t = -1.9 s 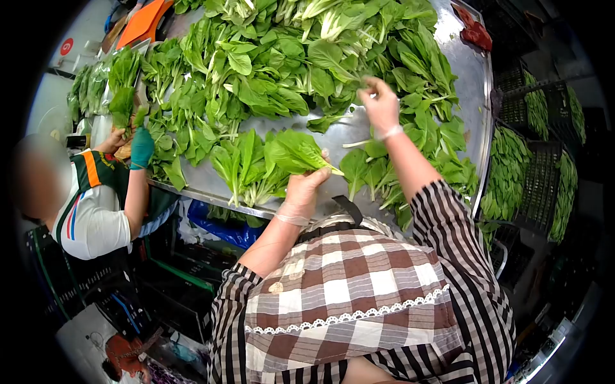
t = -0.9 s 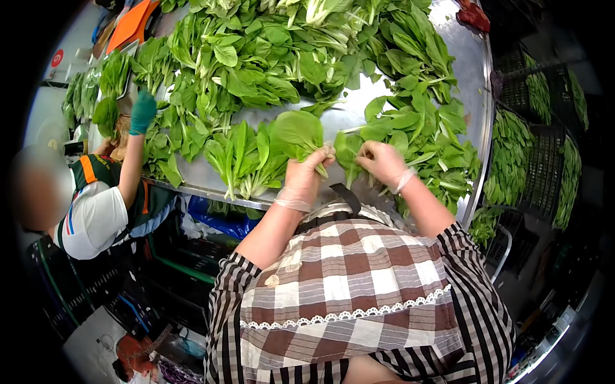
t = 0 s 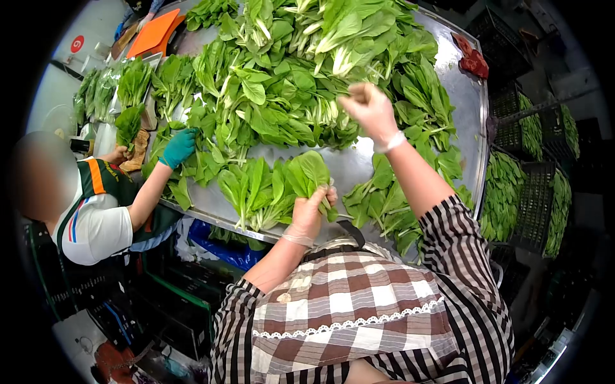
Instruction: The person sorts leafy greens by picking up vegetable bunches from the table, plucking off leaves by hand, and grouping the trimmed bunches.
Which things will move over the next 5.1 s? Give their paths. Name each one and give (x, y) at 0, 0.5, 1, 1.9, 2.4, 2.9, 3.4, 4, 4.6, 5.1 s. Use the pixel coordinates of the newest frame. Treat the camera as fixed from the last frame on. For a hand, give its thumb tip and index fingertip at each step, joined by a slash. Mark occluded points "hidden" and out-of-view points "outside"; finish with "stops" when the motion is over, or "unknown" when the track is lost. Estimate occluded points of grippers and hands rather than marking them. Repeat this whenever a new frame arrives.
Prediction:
bunch of leafy greens: (309, 176) (299, 179) (302, 179) (320, 186) (286, 181) (295, 180) (302, 181) (290, 182) (247, 177) (249, 178)
slender bok choy: hidden hidden (346, 155) (346, 155) (346, 155) (348, 178) (350, 170) (297, 209) hidden hidden
bunch of bok choy: (357, 43) (365, 59) (365, 158) (365, 158) (365, 158) (365, 158) (365, 158) (365, 158) (357, 153) (344, 166)
left hand: (324, 186)/(328, 183) (316, 189)/(317, 186) (317, 189)/(318, 187) (339, 202)/(337, 192) (308, 194)/(306, 182) (314, 196)/(317, 191) (326, 196)/(328, 191) (324, 193)/(322, 190) (247, 200)/(233, 183) (337, 200)/(338, 198)
right hand: (340, 101)/(352, 94) (351, 97)/(357, 96) (382, 176)/(389, 166) (345, 214)/(345, 220) (338, 192)/(346, 189) (343, 202)/(340, 200) (343, 205)/(342, 199) (347, 207)/(349, 204) (365, 185)/(377, 184) (354, 205)/(358, 203)

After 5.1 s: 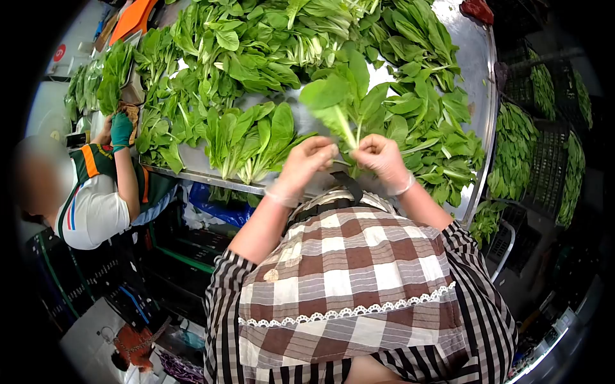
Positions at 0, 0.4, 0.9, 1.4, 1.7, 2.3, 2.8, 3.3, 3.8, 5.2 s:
bunch of bok choy: (336, 108) (314, 129) (322, 129) (308, 130) (296, 133) (321, 117) (323, 115) (300, 128) (289, 128) (298, 126)
left hand: (332, 148)/(334, 146) (340, 151)/(342, 145) (348, 156)/(344, 141) (337, 149)/(335, 139) (327, 145)/(323, 136) (345, 140)/(339, 132) (347, 147)/(344, 132) (341, 149)/(335, 126) (331, 147)/(323, 121) (338, 148)/(337, 141)
right hand: (353, 153)/(358, 151) (349, 159)/(350, 162) (343, 175)/(352, 169) (365, 152)/(360, 152) (365, 141)/(370, 140) (358, 156)/(362, 156) (353, 152)/(356, 148) (364, 151)/(361, 152) (355, 132)/(360, 132) (344, 158)/(344, 155)

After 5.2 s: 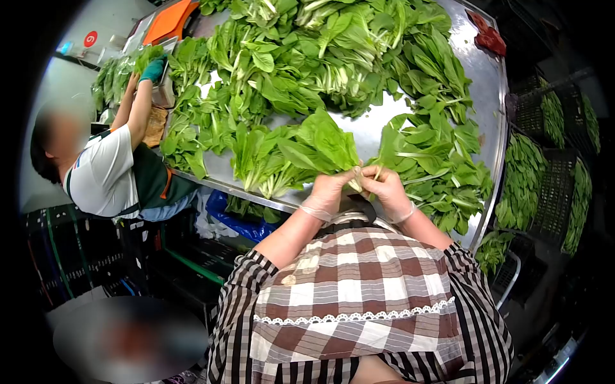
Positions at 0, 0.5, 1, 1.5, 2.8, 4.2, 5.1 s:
bunch of bok choy: (323, 146) (327, 146) (262, 153) (267, 157) (244, 175) stops
bunch of leafy greens: hidden hidden hidden hidden (380, 29) (320, 139) (309, 133)
left hand: (356, 170)/(355, 163) (357, 173)/(359, 168) (284, 173)/(274, 161) (271, 185)/(247, 161) (337, 180)/(338, 162) (347, 155)/(347, 146) (338, 143)/(335, 140)
right hand: (361, 179)/(361, 176) (358, 185)/(364, 180) (369, 190)/(381, 198) (370, 178)/(369, 171) (384, 60)/(393, 59) (400, 70)/(400, 73) (368, 141)/(370, 133)

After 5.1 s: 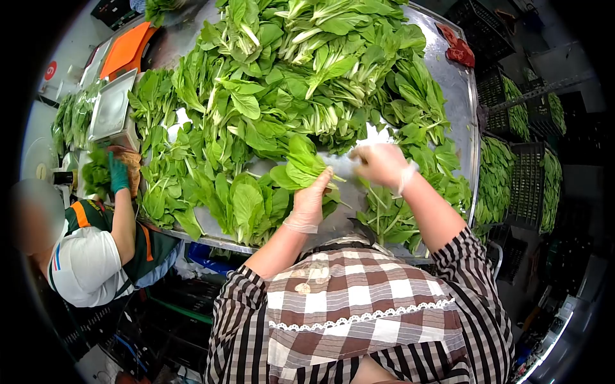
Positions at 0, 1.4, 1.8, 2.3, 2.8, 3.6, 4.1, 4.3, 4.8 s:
bunch of leafy greens: (303, 165) (293, 160) (298, 165) (312, 175) (312, 187) (317, 184) (311, 183) (323, 184) (251, 167)
pale-stemmed bok choy: hidden (380, 66) (388, 99) (372, 161) (352, 175) (329, 181) hidden hidden hidden
left hand: (330, 172)/(327, 169) (325, 168)/(322, 162) (327, 176)/(326, 169) (339, 190)/(338, 181) (337, 200)/(336, 192) (340, 203)/(338, 194) (332, 197)/(330, 193) (344, 206)/(337, 193) (275, 172)/(282, 167)
right hand: (356, 166)/(357, 159) (373, 84)/(378, 88) (385, 130)/(386, 128) (378, 195)/(371, 189) (360, 198)/(358, 198) (362, 211)/(362, 206) (361, 210)/(355, 222) (346, 217)/(344, 225) (355, 218)/(349, 220)

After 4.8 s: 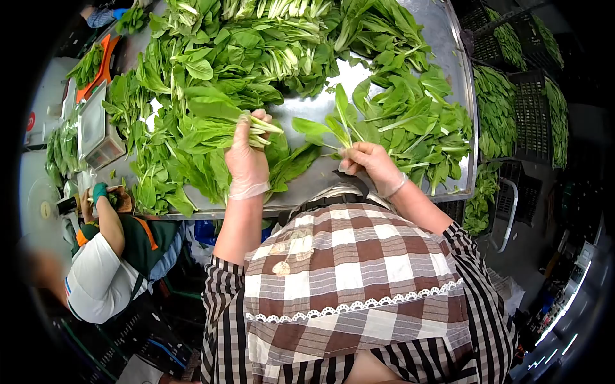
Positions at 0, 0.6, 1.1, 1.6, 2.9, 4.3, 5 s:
bunch of leafy greens: (221, 120) (286, 118) (265, 113) (281, 116) (293, 109) (286, 104) (252, 147)
large-leafed bok choy: hidden (354, 18) (354, 18) (361, 16) (305, 84) (302, 87) (268, 124)
left hand: (246, 117)/(255, 111) (312, 136)/(313, 127) (290, 129)/(292, 119) (299, 133)/(305, 131) (321, 134)/(316, 121) (318, 137)/(317, 122) (275, 183)/(280, 171)
right hand: (348, 151)/(342, 154) (321, 156)/(327, 146) (358, 128)/(362, 114) (345, 55)/(345, 59) (328, 146)/(336, 135) (344, 130)/(341, 136) (307, 160)/(321, 159)

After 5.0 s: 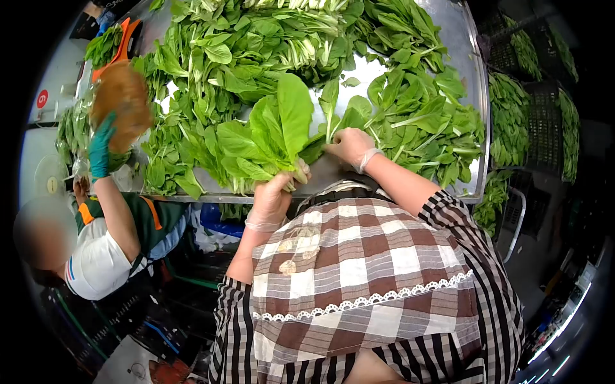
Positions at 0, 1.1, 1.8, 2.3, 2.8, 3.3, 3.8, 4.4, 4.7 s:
bunch of leafy greens: (269, 132) (232, 122) (303, 149) stops
large-leafed bok choy: (291, 117) (253, 104) hidden hidden hidden hidden hidden hidden hidden
long-stemmed bok choy bunch: hidden hidden hidden hidden (300, 41) (300, 41) (297, 31) (393, 84) (385, 93)
left hand: (291, 172)/(297, 160) (259, 158)/(261, 144) (302, 181)/(287, 162) (324, 172)/(328, 142) (323, 167)/(322, 138) (330, 126)/(325, 105) (310, 57)/(311, 55) (360, 141)/(358, 136) (371, 134)/(368, 134)
right hand: (324, 148)/(338, 148) (340, 151)/(333, 136) (367, 145)/(367, 138) (369, 146)/(368, 135) (352, 91)/(355, 72) (335, 14)/(335, 25) (325, 48)/(324, 57) (394, 126)/(391, 129) (385, 139)/(382, 138)

